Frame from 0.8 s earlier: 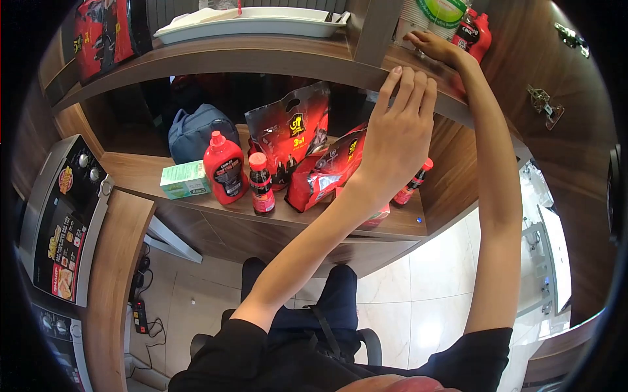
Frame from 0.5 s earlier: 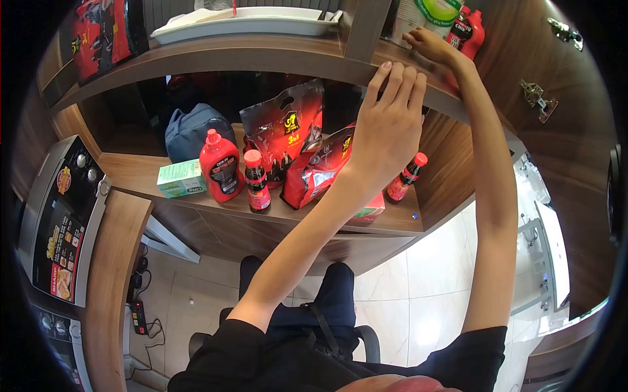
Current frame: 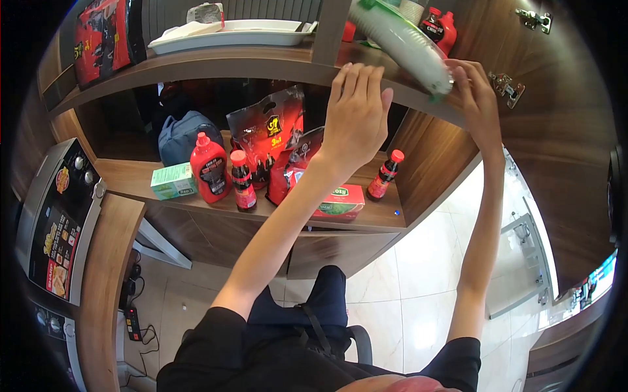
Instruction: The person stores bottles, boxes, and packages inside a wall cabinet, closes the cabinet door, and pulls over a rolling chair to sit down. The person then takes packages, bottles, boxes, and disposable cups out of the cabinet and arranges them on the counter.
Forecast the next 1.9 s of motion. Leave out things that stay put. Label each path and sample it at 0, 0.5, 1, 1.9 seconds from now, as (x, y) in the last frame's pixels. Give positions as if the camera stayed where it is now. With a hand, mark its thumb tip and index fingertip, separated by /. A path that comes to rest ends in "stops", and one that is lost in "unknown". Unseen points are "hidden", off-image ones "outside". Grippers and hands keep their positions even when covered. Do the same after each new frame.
plastic-wrapped pack of white paper cups with green label: (400, 42) (412, 68) (401, 151) (143, 216)
left hand: (391, 93)/(381, 69) (407, 103)/(396, 99) (416, 190)/(396, 151) (168, 221)/(153, 218)
right hand: (457, 68)/(447, 63) (440, 114)/(462, 73) (399, 253)/(445, 222) (282, 257)/(278, 231)

